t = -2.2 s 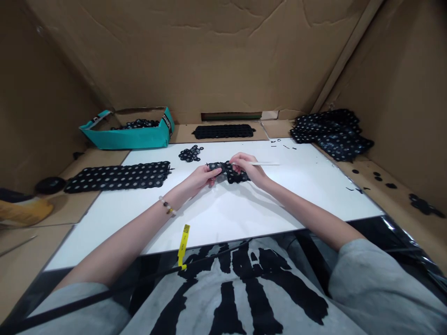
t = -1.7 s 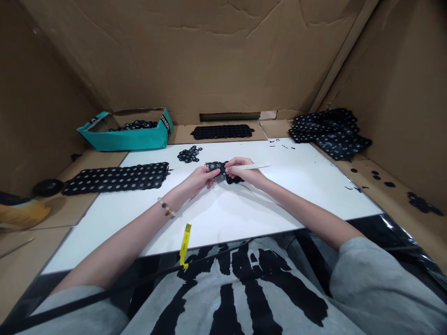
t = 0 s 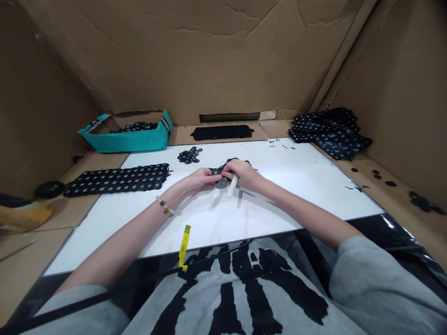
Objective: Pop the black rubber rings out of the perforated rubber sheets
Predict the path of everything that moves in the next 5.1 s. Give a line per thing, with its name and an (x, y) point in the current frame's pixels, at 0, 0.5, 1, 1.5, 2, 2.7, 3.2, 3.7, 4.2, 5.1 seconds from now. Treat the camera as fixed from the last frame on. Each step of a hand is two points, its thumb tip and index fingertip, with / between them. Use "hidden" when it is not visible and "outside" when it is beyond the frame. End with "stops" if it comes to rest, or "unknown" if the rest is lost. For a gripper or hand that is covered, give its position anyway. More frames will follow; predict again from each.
black perforated rubber sheet: (223, 170) (227, 170) (220, 173) (214, 175) (213, 175) (215, 175) (215, 175) (213, 174) (220, 159) (217, 179)
white pen-shaped craft knife: (233, 184) (250, 158) (334, 160) (249, 140) (210, 168) (210, 171) (206, 172) (220, 155) (241, 136) (242, 168)
right hand: (224, 173)/(226, 177) (241, 148)/(240, 154) (340, 156)/(342, 162) (233, 139)/(227, 153) (199, 180)/(199, 179) (197, 182)/(198, 182) (195, 180)/(196, 182) (203, 153)/(211, 156) (212, 140)/(226, 134) (222, 173)/(223, 171)

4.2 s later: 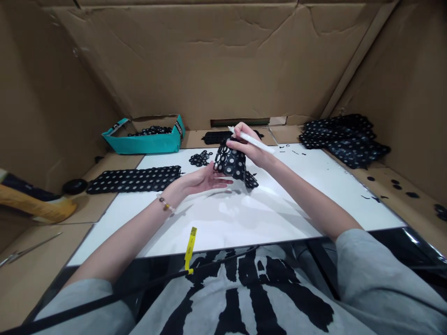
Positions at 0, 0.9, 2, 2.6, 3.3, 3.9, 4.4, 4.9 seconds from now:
black perforated rubber sheet: (231, 163) (227, 182) (228, 181) (227, 182) (227, 181) (223, 179) stops
white pen-shaped craft knife: (253, 140) (253, 172) (253, 165) (250, 171) (252, 170) (244, 178) (251, 171) (251, 171)
left hand: (218, 163)/(222, 174) (222, 180)/(220, 176) (220, 174)/(217, 171) (224, 181)/(217, 181) stops
right hand: (225, 144)/(238, 139) (233, 176)/(233, 174) (236, 169)/(239, 171) (231, 175)/(232, 178) (232, 175)/(234, 177) (230, 180)/(231, 181) (231, 172)/(234, 175) (230, 175)/(235, 177)

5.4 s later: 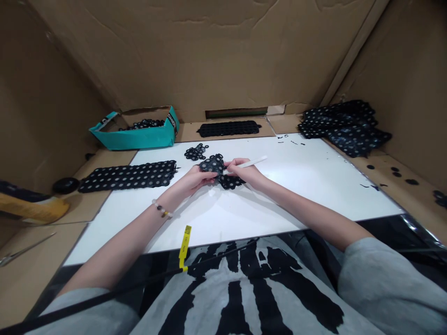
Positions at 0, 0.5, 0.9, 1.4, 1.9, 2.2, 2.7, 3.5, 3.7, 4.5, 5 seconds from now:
white pen-shaped craft knife: (247, 164) (240, 172) (240, 171) (247, 165) (245, 167) (244, 168) (239, 172) (244, 167) (243, 167) (239, 171) (242, 168)

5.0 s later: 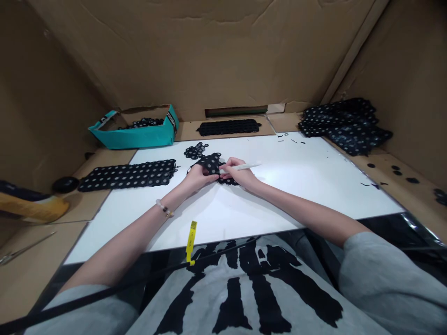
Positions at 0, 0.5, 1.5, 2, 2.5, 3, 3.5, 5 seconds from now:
black perforated rubber sheet: (214, 167) (214, 167) (216, 167) (214, 168) (205, 153) (216, 161) stops
white pen-shaped craft knife: (242, 167) (245, 165) (246, 164) (241, 171) (248, 160) (252, 156) stops
left hand: (220, 177)/(216, 173) (219, 172)/(215, 172) (220, 173)/(214, 169) (220, 174)/(214, 171) (209, 157)/(204, 157) (218, 165)/(216, 165) (219, 167)/(217, 169) (218, 164)/(214, 166)
right hand: (223, 167)/(228, 170) (225, 167)/(229, 170) (227, 168)/(230, 171) (225, 171)/(227, 173) (230, 159)/(232, 161) stops

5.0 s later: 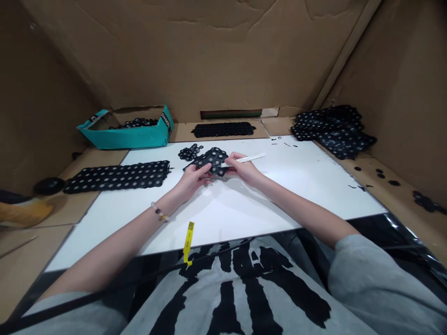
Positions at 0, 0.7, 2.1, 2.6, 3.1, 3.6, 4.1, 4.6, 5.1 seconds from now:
black perforated rubber sheet: (213, 161) (210, 165) (205, 165) (206, 166) (200, 164) (204, 163) (211, 161) (219, 171) (216, 170)
white pen-shaped craft knife: (244, 160) (243, 163) (244, 162) (238, 170) (254, 156) (267, 148) (267, 153) stops
left hand: (213, 166)/(208, 168) (217, 174)/(213, 174) (216, 171)/(211, 178) (215, 171)/(204, 179) (211, 169)/(204, 182) (212, 174)/(208, 182) (220, 174)/(216, 181) (227, 165)/(227, 160) (229, 165)/(226, 162)
right hand: (224, 160)/(230, 164) (222, 165)/(227, 167) (221, 164)/(229, 165) (221, 167)/(225, 171) (238, 149)/(240, 151) (269, 150)/(260, 144) (222, 160)/(222, 170) (227, 166)/(225, 168) (225, 165)/(226, 171)

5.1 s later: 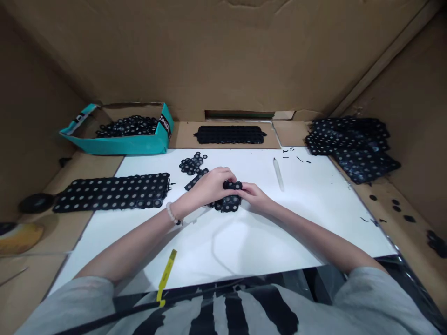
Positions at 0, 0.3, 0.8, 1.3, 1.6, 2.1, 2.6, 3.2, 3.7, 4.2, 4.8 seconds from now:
black perforated rubber sheet: (223, 196) (222, 208) (220, 202) (229, 207) (227, 207) (227, 202) (236, 202) (235, 192) (226, 205) (226, 208) (231, 211)
small black rubber ring: hidden hidden hidden hidden hidden hidden hidden hidden hidden (186, 170) (207, 189)
left hand: (238, 193)/(236, 188) (238, 202)/(234, 197) (204, 170)/(208, 172) (233, 197)/(232, 188) (234, 194)/(233, 194) (216, 182)/(218, 173) (230, 196)/(230, 188) (207, 185)/(202, 181) (193, 184)/(192, 183) (193, 173)/(194, 168) (246, 202)/(238, 197)
right hand: (234, 193)/(234, 196) (233, 203)/(235, 204) (236, 195)/(239, 194) (240, 199)/(240, 197) (236, 200)/(238, 200) (240, 197)/(242, 193) (254, 193)/(245, 187) (270, 186)/(261, 182) (260, 197)/(248, 197) (258, 196)/(249, 197) (246, 197)/(238, 197)

